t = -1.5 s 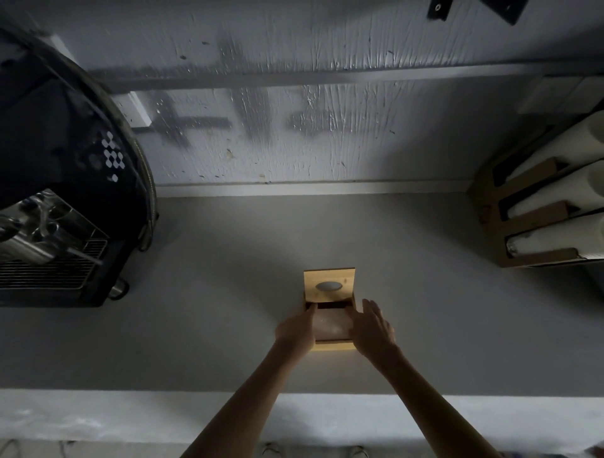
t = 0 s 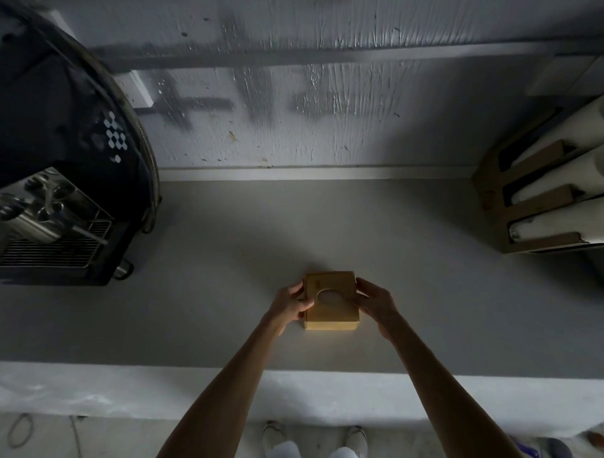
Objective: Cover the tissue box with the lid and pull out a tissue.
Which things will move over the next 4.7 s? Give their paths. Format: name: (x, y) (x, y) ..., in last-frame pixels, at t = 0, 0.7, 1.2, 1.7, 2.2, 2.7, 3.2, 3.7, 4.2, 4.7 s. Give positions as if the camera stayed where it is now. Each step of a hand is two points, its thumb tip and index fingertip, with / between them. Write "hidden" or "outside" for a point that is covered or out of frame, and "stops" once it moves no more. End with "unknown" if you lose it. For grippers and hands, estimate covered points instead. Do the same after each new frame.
wooden tissue box with lid: (331, 301) (329, 302) (328, 302) (328, 300) (328, 302) (330, 302) (329, 301) (331, 301) (362, 253) (380, 193)
stack of white tissues: (330, 298) (330, 298) (329, 298) (328, 297) (326, 297) (328, 297) (327, 296) (329, 294) (360, 247) (379, 185)
left hand: (314, 304)/(307, 283) (333, 320)/(318, 281) (333, 319)/(320, 283) (333, 317)/(319, 282) (331, 318)/(318, 280) (333, 319)/(318, 280) (334, 319)/(319, 280) (323, 319)/(315, 297) (348, 269)/(351, 253) (368, 200)/(374, 189)
right hand: (348, 300)/(356, 283) (331, 296)/(335, 293) (325, 291)/(327, 293) (326, 301)/(330, 295) (337, 301)/(336, 299) (343, 296)/(345, 298) (336, 298)/(340, 295) (357, 306)/(358, 298) (380, 270)/(379, 248) (396, 202)/(395, 189)

